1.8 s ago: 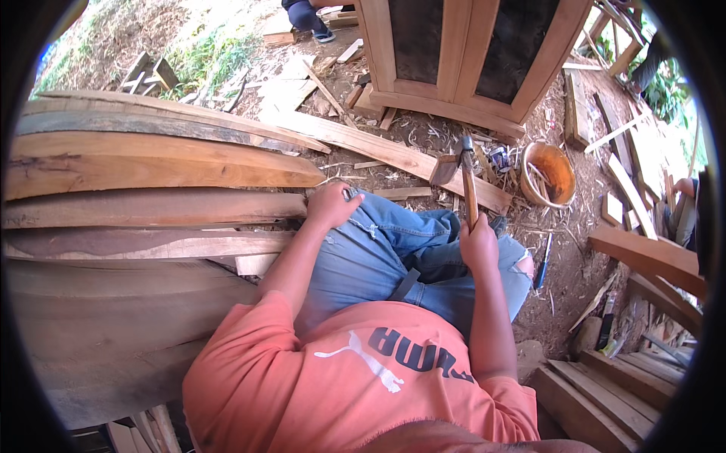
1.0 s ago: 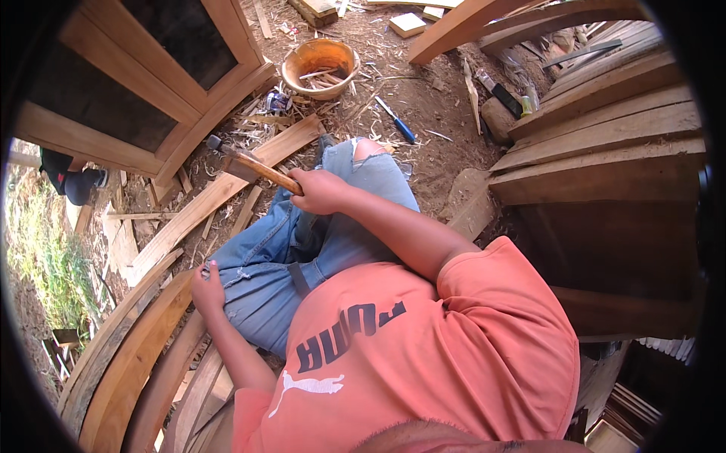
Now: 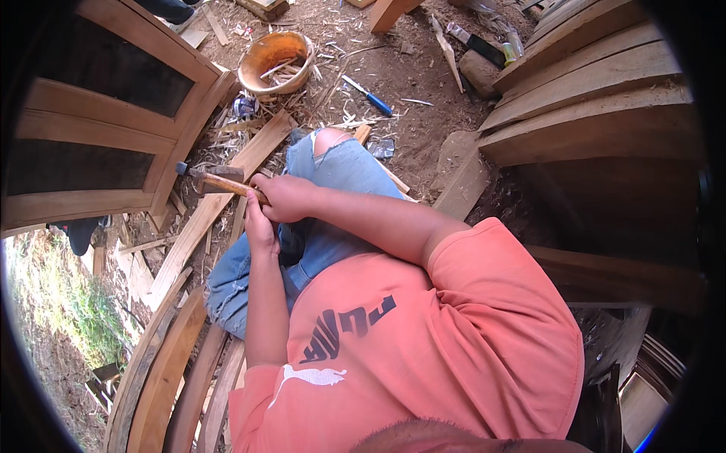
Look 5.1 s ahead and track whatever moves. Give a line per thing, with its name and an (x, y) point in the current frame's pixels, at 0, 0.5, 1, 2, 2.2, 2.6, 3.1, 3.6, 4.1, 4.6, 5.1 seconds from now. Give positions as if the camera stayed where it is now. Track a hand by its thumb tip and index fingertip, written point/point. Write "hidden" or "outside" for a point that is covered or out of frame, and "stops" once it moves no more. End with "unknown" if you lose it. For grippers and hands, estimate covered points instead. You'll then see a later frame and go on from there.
hatchet with wooden handle: (227, 185) (235, 198) (232, 202) (228, 202) (227, 203) (226, 199) (221, 190) (220, 180) stops
long wooden stick: (361, 136) hidden hidden (395, 126) (416, 123) (432, 130) (410, 72) (264, 133) (236, 150) (207, 134) (179, 79)
short wooden block: (221, 179) (222, 179) (222, 176) (218, 178) (216, 179) (217, 183) (208, 193) (209, 195) (207, 199) stops
left hand: (246, 193)/(262, 184) (241, 202)/(261, 200) (238, 208)/(257, 205) (235, 211)/(256, 208) (234, 210)/(254, 207) (232, 206)/(253, 202) (228, 194)/(250, 191) (233, 189)/(253, 190) (231, 187)/(254, 188) (232, 190)/(254, 192) (232, 192)/(253, 195)
right hand: (261, 206)/(257, 186) (318, 109)/(314, 106) (358, 143)/(360, 141) (439, 97)/(438, 94) (468, 91)/(467, 84) (485, 104)/(480, 99) (503, 116)/(506, 114) (377, 180)/(381, 174) (340, 174)/(346, 169) (312, 172)/(327, 173) (294, 144)/(306, 150)

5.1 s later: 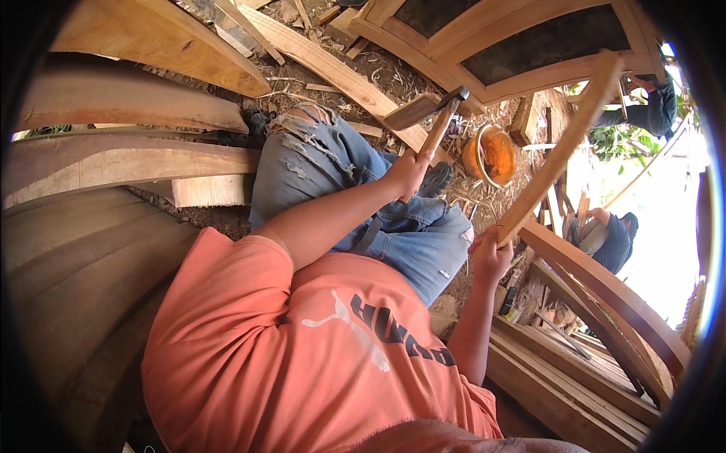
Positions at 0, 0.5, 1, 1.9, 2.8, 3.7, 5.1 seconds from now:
long wooden stick: (557, 159) (564, 142) (565, 142) (515, 131) (483, 127) (469, 131) (559, 119)
right hand: (492, 227)/(484, 233) (487, 222)/(483, 227) (495, 212)/(491, 210) (467, 206)/(463, 208) (460, 212)/(461, 220) (460, 213)/(460, 223) (492, 184)/(487, 193)

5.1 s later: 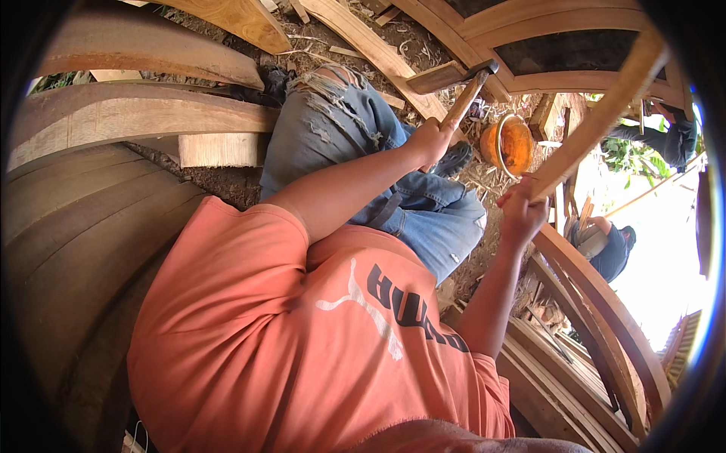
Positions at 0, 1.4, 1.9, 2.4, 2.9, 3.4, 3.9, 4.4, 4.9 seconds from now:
hatchet with wooden handle: (458, 110) (456, 111) (455, 112) (457, 109) (455, 108) (459, 108) (460, 110) (461, 116) (603, 168)
long wooden stick: (592, 127) (603, 152) (603, 146) (604, 141) (584, 123) (561, 197) (497, 216) stops
short wooden block: (436, 78) (434, 77) (434, 77) (434, 77) (432, 76) (436, 78) (436, 77) (437, 81) (588, 57)
left hand: (452, 122)/(442, 139) (449, 124)/(437, 139) (449, 124)/(437, 138) (450, 126)/(438, 140) (448, 124)/(436, 138) (453, 124)/(442, 142) (455, 130)/(453, 134) (438, 120)/(421, 112) (420, 119)/(414, 111)
right hand: (518, 176)/(511, 184) (530, 186)/(522, 180) (526, 183)/(517, 181) (524, 187)/(516, 184) (512, 181)/(503, 185) (512, 239)/(504, 244) (471, 256)/(489, 263) (435, 147)/(436, 141) (563, 181)/(568, 171)

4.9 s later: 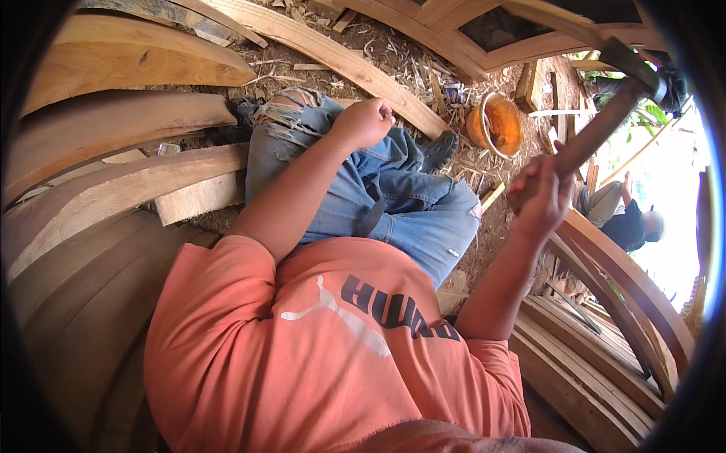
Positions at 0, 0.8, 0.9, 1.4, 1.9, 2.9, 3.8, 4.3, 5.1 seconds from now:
hatchet with wooden handle: (590, 136) (463, 120) (474, 119) (542, 133) (456, 165) (454, 158) (475, 134) (449, 133) (447, 134)
short wooden block: (550, 16) (425, 93) (432, 88) (420, 70) (420, 70) (411, 80) (413, 106) (422, 102) (421, 101)
left hand: (392, 121)/(386, 113) (385, 132)/(379, 129) (387, 132)/(380, 129) (385, 132)/(377, 128) (393, 123)/(383, 116) (399, 104)/(392, 98) (415, 103)/(411, 89) stops
right hand: (547, 159)/(553, 146) (445, 151)/(446, 151) (455, 152)/(456, 151) (506, 163)/(506, 156) (442, 183)/(437, 182) (440, 179)/(435, 176) (452, 171)/(450, 165) (435, 174)/(437, 167) (430, 174)/(433, 168)

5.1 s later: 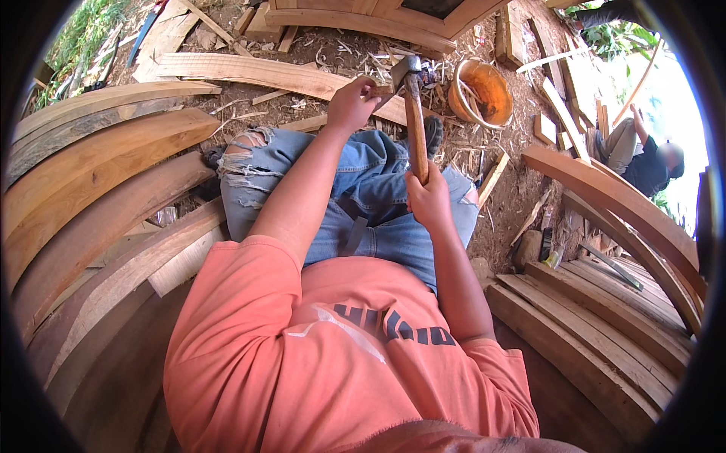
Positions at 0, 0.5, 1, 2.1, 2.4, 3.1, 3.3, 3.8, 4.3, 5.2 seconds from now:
hatchet with wooden handle: (415, 125) (413, 122) (405, 115) (381, 128) (375, 127) (378, 131) (377, 133) (393, 135) (401, 144) (394, 143)
long wooden stick: (491, 181) (491, 181) (491, 181) (491, 181) (480, 206) (522, 198) (545, 190) (449, 153) (562, 151) (624, 210)
short wooden block: (381, 96) (381, 95) (378, 98) (400, 114) (400, 116) (396, 112) (386, 109) (371, 109) (364, 110) (356, 108)
left hand: (379, 99)/(373, 85) (379, 99)/(372, 85) (364, 103)/(337, 85) (384, 126)/(386, 146) (375, 125)/(376, 145) (380, 132)/(382, 151) (380, 136)/(383, 154) (399, 144)/(398, 163) (404, 155)/(401, 170) (398, 154)/(396, 168)
right hand: (407, 174)/(411, 165) (408, 172)/(411, 163) (395, 165)/(401, 160) (473, 203)/(480, 202) (443, 236)/(454, 240) (466, 233)/(467, 235) (485, 236)/(487, 235) (446, 241)/(447, 246) (473, 221)/(476, 222) (533, 198)/(532, 199)

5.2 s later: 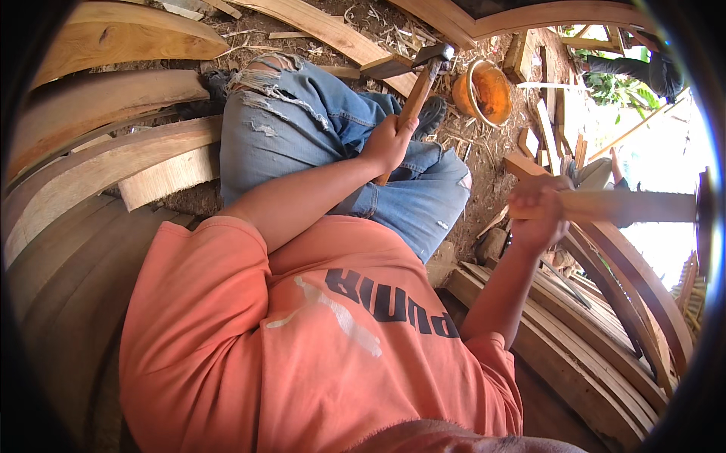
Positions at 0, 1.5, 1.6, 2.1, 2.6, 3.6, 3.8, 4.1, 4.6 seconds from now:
hatchet with wooden handle: (411, 110) (412, 112) (415, 117) (414, 121) (411, 116) (403, 101) (399, 98) (408, 105) (411, 107)
long wooden stick: (618, 206) (455, 76) (481, 69) (453, 78) (478, 76) (597, 142) (455, 114) (607, 160) (559, 110)
left hand: (414, 120)/(403, 134) (414, 122)/(405, 138) (415, 125)/(406, 140) (418, 128)/(407, 140) (414, 125)/(403, 138) (405, 110)/(400, 128) (404, 108)/(401, 127) (409, 114)/(401, 132) (410, 122)/(402, 139)
right hand: (540, 185)/(538, 186) (442, 175)/(444, 181) (456, 171)/(456, 178) (432, 181)/(434, 184) (449, 175)/(448, 177) (497, 166)/(497, 161) (436, 172)/(436, 177) (526, 176)/(529, 175) (482, 168)/(479, 164)

